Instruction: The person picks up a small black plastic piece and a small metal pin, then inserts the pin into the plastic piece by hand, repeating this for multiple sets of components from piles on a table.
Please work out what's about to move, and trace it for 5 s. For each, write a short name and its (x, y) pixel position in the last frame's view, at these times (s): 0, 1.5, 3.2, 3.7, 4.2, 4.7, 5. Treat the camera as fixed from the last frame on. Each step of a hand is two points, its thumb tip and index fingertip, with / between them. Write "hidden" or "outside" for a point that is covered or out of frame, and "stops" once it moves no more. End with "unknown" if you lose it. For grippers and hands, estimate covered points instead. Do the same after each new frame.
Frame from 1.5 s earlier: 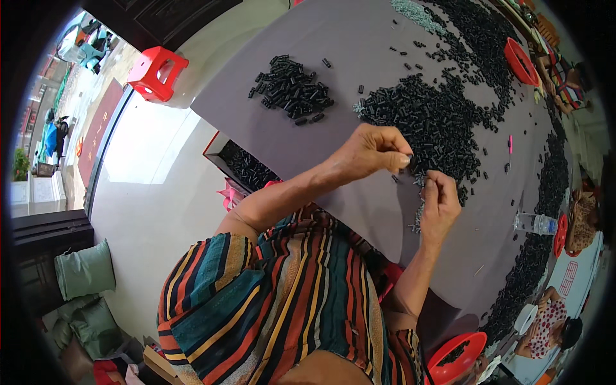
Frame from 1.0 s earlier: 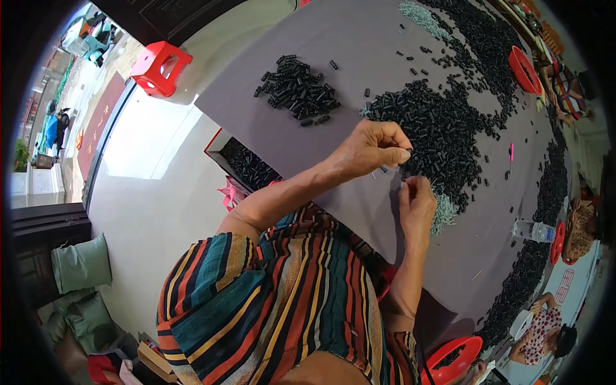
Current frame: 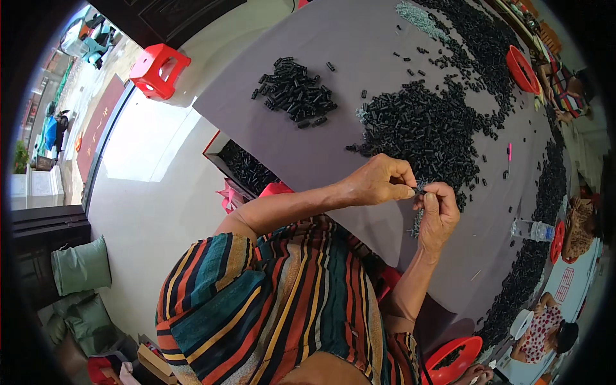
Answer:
left hand: (408, 192)/(407, 187) (409, 193)/(406, 192) (402, 187)/(401, 190) (403, 175)/(401, 177) (366, 117)/(360, 115) (334, 103)/(330, 95) (369, 126)/(366, 123)
right hand: (429, 190)/(426, 186) (420, 190)/(418, 189) (392, 184)/(406, 193) (395, 184)/(410, 176) (415, 182)/(417, 179) (411, 181)/(414, 175) (417, 182)/(420, 173)

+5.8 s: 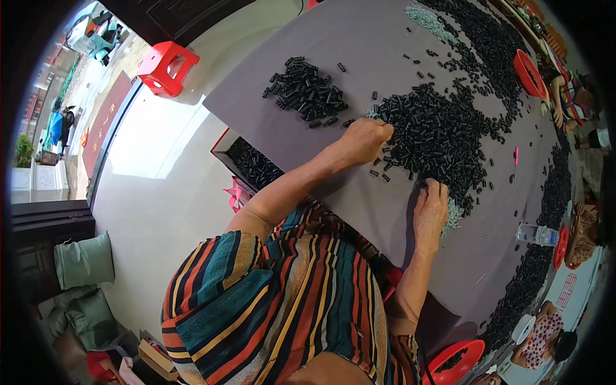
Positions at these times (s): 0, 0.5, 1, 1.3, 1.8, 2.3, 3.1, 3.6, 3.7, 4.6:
left hand: (384, 138)/(383, 136) (394, 165)/(408, 156) (379, 148)/(386, 148) (395, 170)/(404, 168) (398, 180)/(406, 175) (402, 181)/(409, 177) (422, 184)/(422, 179) (426, 191)/(432, 190) (427, 189)/(433, 190) (424, 197)/(424, 194)
right hand: (426, 188)/(430, 181) (421, 183)/(425, 179) (425, 186)/(428, 182) (424, 185)/(428, 181) (441, 185)/(443, 181) (449, 190)/(449, 186) (427, 192)/(431, 193) (444, 194)/(444, 190) (446, 196)/(447, 192) (432, 199)/(435, 194)

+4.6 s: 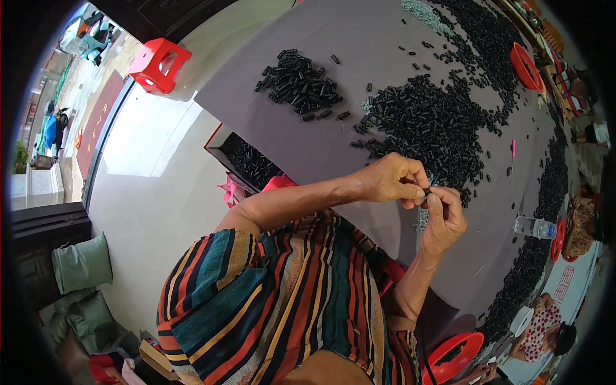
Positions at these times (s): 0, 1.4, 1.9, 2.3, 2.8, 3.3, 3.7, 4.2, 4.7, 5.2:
small black plastic piece: (426, 192) (409, 123) hidden hidden hidden hidden hidden hidden hidden hidden
small black plastic piece: hidden (394, 172) (427, 189) (426, 192) (421, 196) (418, 188) hidden hidden hidden hidden
left hand: (422, 190)/(421, 187) (406, 126)/(407, 125) (416, 182)/(416, 178) (417, 191)/(415, 187) (416, 196)/(414, 194) (414, 187)/(411, 186) (410, 184)/(407, 183) (404, 188)/(397, 184) (402, 190)/(395, 187) (373, 125)/(371, 120)
right hand: (429, 192)/(432, 187) (394, 175)/(398, 172) (433, 191)/(436, 184) (433, 192)/(434, 187) (427, 195)/(429, 190) (421, 191)/(424, 184) (395, 188)/(419, 192) (394, 180)/(410, 194) (391, 181)/(404, 196) (420, 184)/(427, 177)

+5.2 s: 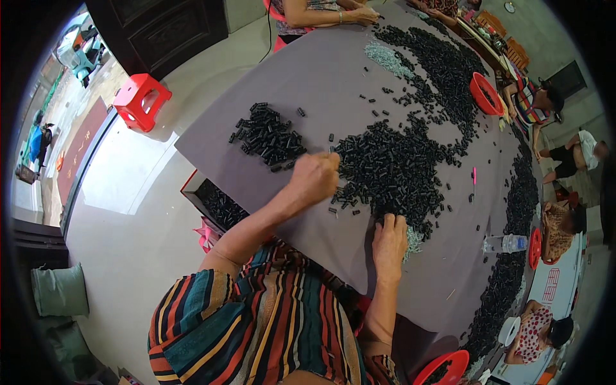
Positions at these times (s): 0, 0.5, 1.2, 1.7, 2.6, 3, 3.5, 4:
left hand: (335, 173)/(334, 169) (300, 150)/(301, 148) (323, 157)/(321, 152) (302, 146)/(306, 142) (312, 162)/(317, 156) (307, 151)/(315, 144) (335, 136)/(338, 132) (357, 165)/(347, 138)
right hand: (382, 223)/(389, 216) (385, 220)/(388, 217) (399, 217)/(398, 219) (398, 217)/(399, 214) (392, 217)/(393, 215) stops

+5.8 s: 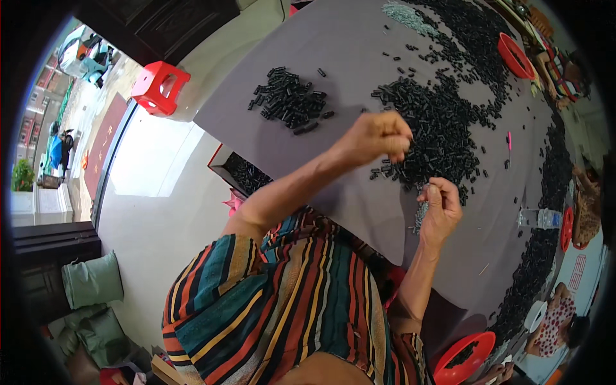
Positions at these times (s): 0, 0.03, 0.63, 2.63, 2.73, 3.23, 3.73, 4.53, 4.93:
small black plastic piece: (411, 141) (414, 151) (410, 203) hidden (410, 201) (413, 200) hidden hidden hidden
small black plastic piece: hidden hidden hidden (427, 191) (426, 193) (420, 198) (417, 202) (383, 201) (368, 201)
small metal pin: (429, 184) (434, 186) (416, 204) hidden hidden hidden hidden hidden hidden
left hand: (406, 129)/(405, 126) (408, 142)/(408, 139) (407, 203)/(407, 200) (407, 215)/(406, 211) (405, 205)/(404, 202) (407, 203)/(407, 199) (407, 205)/(407, 199) (402, 193)/(401, 192) (390, 145)/(391, 148)
right hand: (433, 182)/(433, 178) (435, 184)/(434, 180) (419, 203)/(422, 198) (429, 189)/(427, 183) (431, 194)/(430, 187) (424, 196)/(427, 189) (420, 201)/(425, 196) (407, 196)/(417, 188) (402, 199)/(401, 190)

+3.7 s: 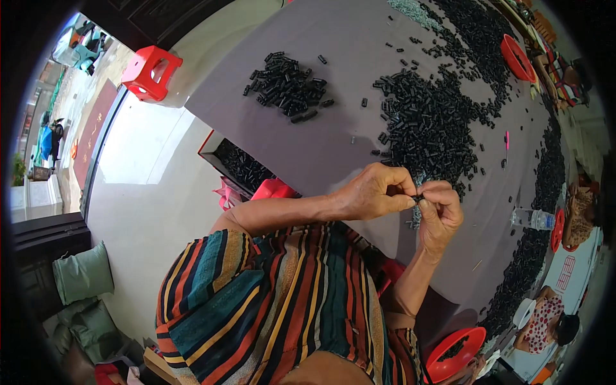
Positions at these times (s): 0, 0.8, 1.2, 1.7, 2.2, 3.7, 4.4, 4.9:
small black plastic piece: (418, 198) (383, 196) (367, 195) (384, 187) (435, 188) hidden hidden hidden
left hand: (409, 202)/(409, 195) (404, 189)/(402, 187) (393, 139)/(394, 141) (398, 152)/(397, 153) (407, 193)/(406, 191) (408, 190)/(403, 191) (391, 193)/(385, 193) (392, 191)/(388, 189)
right hand: (422, 197)/(427, 193) (408, 192)/(419, 184) (402, 194)/(402, 185) (386, 189)/(389, 182) (442, 188)/(440, 180) (404, 201)/(423, 189) (385, 188)/(401, 198) (388, 187)/(400, 199)

